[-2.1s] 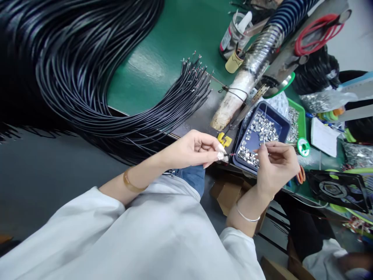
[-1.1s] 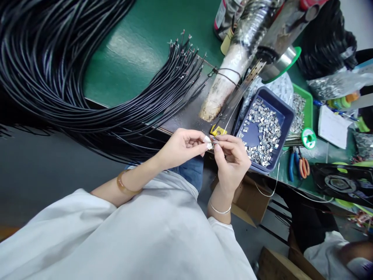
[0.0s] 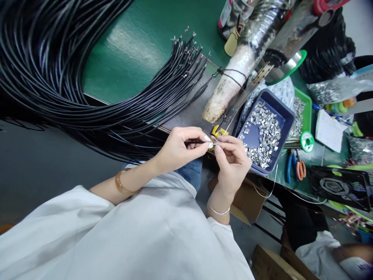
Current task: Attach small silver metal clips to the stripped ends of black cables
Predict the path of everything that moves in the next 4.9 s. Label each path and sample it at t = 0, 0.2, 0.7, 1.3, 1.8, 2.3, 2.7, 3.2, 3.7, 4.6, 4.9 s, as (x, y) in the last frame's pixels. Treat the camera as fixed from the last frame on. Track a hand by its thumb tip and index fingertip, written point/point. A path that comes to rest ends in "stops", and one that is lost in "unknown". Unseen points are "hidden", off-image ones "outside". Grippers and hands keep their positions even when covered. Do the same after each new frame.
black cable: (197, 142) (196, 144) (196, 139) (198, 135) (199, 131) (198, 131) (198, 131) (199, 132) (198, 131) (197, 138) (197, 135)
small silver metal clip: (214, 142) (214, 142) (213, 142) (214, 137) (215, 133) (214, 133) (215, 133) (216, 134) (214, 133) (212, 139) (215, 136)
left hand: (211, 147)/(209, 150) (212, 146)/(208, 150) (212, 144)/(209, 145) (211, 139)/(209, 144) (212, 134)/(213, 138) (212, 134)/(212, 138) (212, 134)/(212, 138) (212, 135)/(211, 140) (211, 136)/(211, 139) (211, 144)/(207, 149) (212, 139)/(211, 142)
right hand: (215, 146)/(215, 146) (214, 146)/(214, 147) (220, 152)/(221, 150) (214, 146)/(215, 147) (215, 141)/(216, 143) (215, 142)/(216, 145) (215, 141)/(216, 145) (217, 141)/(217, 142) (215, 143)/(216, 145) (213, 145)/(213, 146) (214, 143)/(215, 144)

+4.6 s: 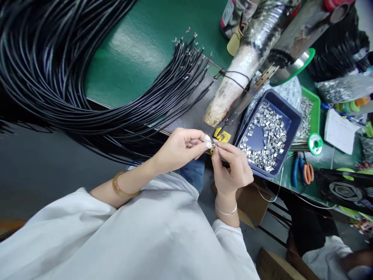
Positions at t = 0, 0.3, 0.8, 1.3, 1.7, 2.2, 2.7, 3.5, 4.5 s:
black cable: (198, 142) (199, 139) (199, 138) (198, 144) (198, 150) (198, 143) (199, 139) (187, 166) hidden
small silver metal clip: (214, 143) (217, 140) (218, 137) (221, 143) (218, 146) (220, 143) (221, 138) (199, 172) hidden
left hand: (213, 148)/(208, 153) (214, 143)/(213, 146) (213, 140)/(213, 143) (213, 146)/(215, 148) (210, 152)/(214, 153) (214, 144)/(216, 146) (214, 139)/(215, 142) (194, 170)/(193, 175) (186, 153)/(188, 137)
right hand: (214, 149)/(215, 150) (216, 147)/(217, 148) (217, 143)/(218, 143) (225, 153)/(230, 147) (216, 150)/(215, 150) (224, 150)/(226, 151) (219, 144)/(220, 146) (225, 154)/(226, 155) (264, 142)/(266, 144)

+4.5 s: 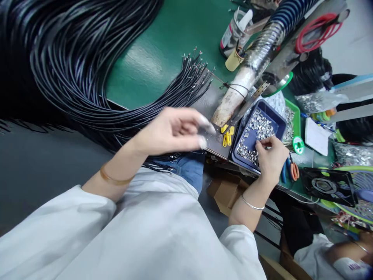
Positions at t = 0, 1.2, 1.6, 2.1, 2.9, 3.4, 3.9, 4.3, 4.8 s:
black cable: hidden (210, 143) (210, 148) (206, 140) (209, 139) (207, 139) (207, 137) stops
small silver metal clip: hidden (223, 143) (222, 149) (222, 143) (222, 139) (223, 139) (221, 138) (223, 135) (223, 135)
left hand: (206, 143)/(206, 132) (225, 151)/(219, 152) (223, 156)/(223, 157) (221, 144)/(219, 146) (219, 142)/(219, 146) (220, 142)/(218, 144) (219, 140)/(217, 144) (221, 137)/(220, 140) (220, 138)/(221, 140)
right hand: (258, 142)/(259, 144) (223, 146)/(223, 145) (223, 151)/(222, 150) (225, 152)/(227, 150) (221, 146)/(222, 144) (224, 149)/(227, 148) (220, 147)/(223, 148) (222, 143)/(225, 143) (221, 143)/(224, 143)

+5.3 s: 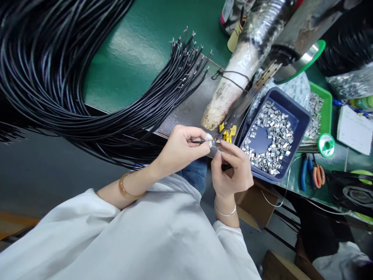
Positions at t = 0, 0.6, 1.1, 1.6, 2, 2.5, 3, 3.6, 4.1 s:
black cable: (198, 142) (195, 146) (195, 142) (198, 144) (198, 154) (194, 148) (197, 142) (196, 144) (195, 172)
small silver metal clip: (217, 142) (214, 145) (216, 138) (215, 142) (216, 148) (218, 147) (218, 141) (218, 145) (212, 178)
left hand: (212, 145)/(213, 148) (211, 149)/(207, 154) (209, 143)/(211, 148) (208, 147)/(215, 147) (207, 157)/(210, 160) (208, 150)/(213, 151) (211, 143)/(215, 146) (210, 146)/(216, 148) (200, 174)/(201, 176)
right hand: (215, 152)/(218, 153) (213, 155)/(214, 156) (215, 148)/(216, 147) (218, 151)/(220, 150) (212, 154)/(212, 154) (243, 160)/(254, 155) (216, 148)/(218, 150) (216, 149)/(217, 153) (283, 177)/(286, 168)

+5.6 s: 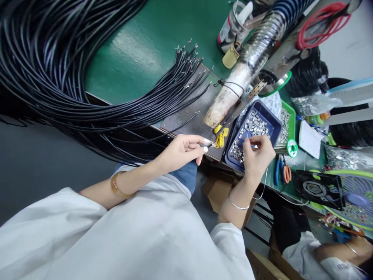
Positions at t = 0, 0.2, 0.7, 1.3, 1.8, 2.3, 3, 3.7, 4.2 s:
black cable: (201, 145) (202, 145) (201, 144) (201, 148) (198, 143) (197, 139) (198, 137) (197, 139) (197, 139)
small silver metal clip: (244, 137) (245, 151) (215, 144) (213, 146) (212, 145) (213, 140) stops
left hand: (209, 152)/(212, 149) (211, 150)/(213, 150) (216, 152)/(211, 151) (209, 150)/(210, 152) (211, 147)/(210, 149) (210, 143)/(208, 149) stops
right hand: (247, 140)/(248, 143) (249, 145)/(253, 153) (217, 148)/(215, 148) (215, 151)/(214, 149) (229, 153)/(229, 147) (214, 149)/(216, 150) (215, 145)/(217, 145) (214, 145)/(215, 145) (213, 146)/(214, 146)

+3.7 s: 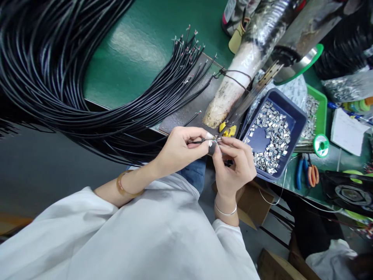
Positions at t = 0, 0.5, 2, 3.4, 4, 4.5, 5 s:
black cable: (197, 142) (198, 142) (198, 141) (199, 150) (195, 141) (197, 139) (198, 165)
small silver metal clip: (218, 139) (218, 139) (219, 139) (218, 146) (217, 142) (220, 141) (213, 167)
left hand: (212, 144)/(213, 147) (211, 143)/(211, 147) (210, 144)/(212, 146) (208, 153)/(211, 156) (211, 145)/(212, 147) (215, 143)/(216, 143) (205, 168)/(207, 173)
right hand: (218, 147)/(218, 148) (216, 148)/(217, 149) (219, 147)/(219, 149) (215, 152)/(214, 153) (217, 150)/(218, 152) (218, 147)/(219, 150) (293, 192)/(312, 197)

